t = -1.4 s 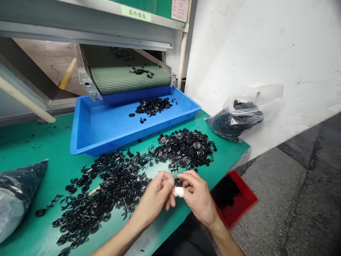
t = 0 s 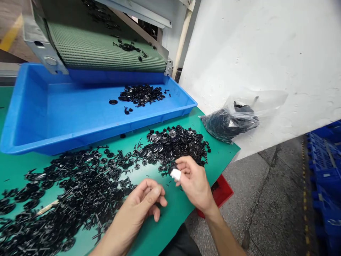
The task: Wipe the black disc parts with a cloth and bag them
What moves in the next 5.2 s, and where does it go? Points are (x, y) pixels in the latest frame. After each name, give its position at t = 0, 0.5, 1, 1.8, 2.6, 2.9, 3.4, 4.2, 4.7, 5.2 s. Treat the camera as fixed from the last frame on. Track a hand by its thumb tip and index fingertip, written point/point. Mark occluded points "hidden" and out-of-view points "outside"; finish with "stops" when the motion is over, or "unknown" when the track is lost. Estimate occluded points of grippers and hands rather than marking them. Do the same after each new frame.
black plastic disc: (175, 168) (163, 191) (159, 193) (125, 198) hidden hidden hidden hidden hidden hidden
black plastic disc: hidden hidden hidden hidden hidden (150, 179) (149, 181) (153, 186) stops
left hand: (161, 185)/(163, 194) (164, 189)/(158, 207) (158, 186)/(159, 192) (132, 181)/(131, 192) (148, 179)/(149, 183) (136, 175)/(142, 180) (147, 181)/(149, 186) (150, 185)/(149, 190) (150, 183)/(149, 183) (154, 182)/(157, 176)
right hand: (180, 174)/(172, 167) (171, 196)/(159, 192) (203, 163)/(197, 154) (172, 165)/(160, 160) (169, 180)/(154, 172) (158, 181)/(149, 174) (162, 184)/(149, 187) (158, 186)/(146, 178) (158, 183)/(148, 183) (200, 167)/(194, 159)

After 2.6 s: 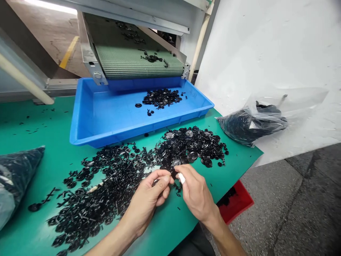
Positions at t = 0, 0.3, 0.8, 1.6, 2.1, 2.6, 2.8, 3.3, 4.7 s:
black plastic disc: hidden (170, 173) (170, 175) (174, 179) (174, 180) (174, 180) (171, 180) hidden hidden
left hand: (169, 173)/(170, 177) (159, 168)/(164, 173) (169, 174)/(170, 179) (172, 177)/(170, 183) (171, 176)/(169, 177) (175, 176)/(176, 171) (171, 175)/(172, 173) (169, 178)/(164, 175) (168, 192)/(162, 206)
right hand: (187, 176)/(174, 167) (177, 176)/(169, 168) (182, 179)/(171, 180) (177, 180)/(168, 171) (178, 178)/(169, 177) (217, 167)/(211, 159) (213, 165)/(208, 161) (203, 167)/(197, 164) (174, 197)/(161, 193)

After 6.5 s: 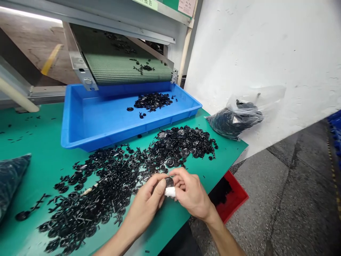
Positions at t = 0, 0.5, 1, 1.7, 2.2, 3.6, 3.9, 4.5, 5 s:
black plastic disc: (169, 183) (164, 181) (151, 184) hidden hidden hidden hidden hidden hidden
black plastic disc: hidden hidden hidden hidden hidden (168, 182) (165, 183) (152, 182) hidden
left hand: (166, 180)/(168, 180) (162, 178)/(165, 181) (153, 169)/(159, 177) (167, 179)/(166, 185) (165, 182)/(163, 189) (167, 178)/(163, 195) (164, 176)/(164, 194) (150, 167)/(157, 174) (151, 167)/(155, 176)
right hand: (175, 188)/(166, 182) (175, 172)/(166, 171) (181, 167)/(171, 169) (169, 179)/(165, 172) (167, 177)/(162, 182) (175, 184)/(166, 183) (172, 173)/(164, 176) (184, 148)/(172, 145) (183, 150)/(176, 150)

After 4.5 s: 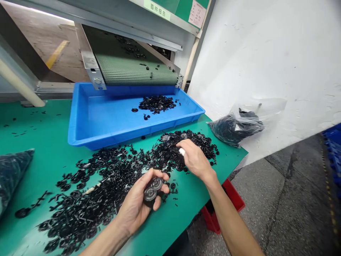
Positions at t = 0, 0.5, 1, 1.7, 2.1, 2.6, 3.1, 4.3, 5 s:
black plastic disc: hidden hidden (168, 180) (170, 185) (161, 180) hidden hidden hidden hidden
black plastic disc: hidden hidden hidden hidden hidden hidden hidden (171, 189) (161, 181)
left hand: (156, 169)/(162, 176) (157, 169)/(160, 178) (166, 176)/(164, 188) (172, 178)/(170, 194) (162, 172)/(166, 172) (164, 173)/(167, 172) (165, 171)/(167, 178) (170, 186)/(165, 204) (162, 171)/(167, 175)
right hand: (188, 152)/(176, 148) (187, 154)/(179, 153) (181, 184)/(166, 176) (175, 175)/(168, 178) (182, 151)/(174, 150) (185, 158)/(178, 155) (182, 162)/(175, 162) (179, 190)/(170, 192) (182, 152)/(175, 150)

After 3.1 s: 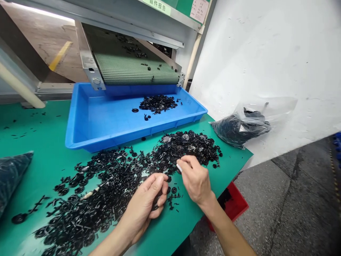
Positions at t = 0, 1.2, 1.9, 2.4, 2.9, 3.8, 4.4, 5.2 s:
black plastic disc: hidden (172, 195) (162, 186) hidden hidden hidden hidden hidden
black plastic disc: hidden hidden hidden (165, 184) (162, 186) (153, 194) hidden hidden
black plastic disc: hidden hidden hidden hidden hidden (171, 174) (168, 184) (165, 187)
left hand: (166, 175)/(168, 183) (171, 192)/(165, 211) (162, 176)/(168, 180) (164, 178)/(165, 189) (163, 179)/(161, 197) (156, 174)/(158, 181) (168, 179)/(164, 198) (163, 181)/(161, 195)
right hand: (184, 166)/(176, 165) (181, 195)/(171, 198) (184, 154)/(176, 153) (174, 183)/(163, 179) (170, 187)/(160, 184) (178, 175)/(170, 168) (173, 187)/(160, 184) (173, 158)/(164, 160)

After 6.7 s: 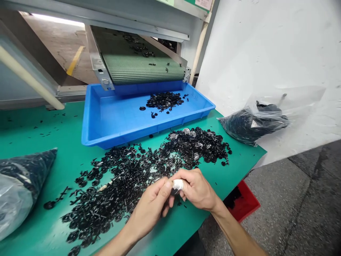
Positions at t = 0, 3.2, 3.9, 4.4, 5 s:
left hand: (175, 181)/(172, 203) (281, 78)/(274, 78) (256, 84)/(249, 82) (182, 183)/(192, 175) (151, 185)/(163, 182)
right hand: (179, 179)/(171, 184) (180, 173)/(175, 167) (193, 167)/(186, 158) (201, 167)/(191, 158) (186, 165)/(177, 168)

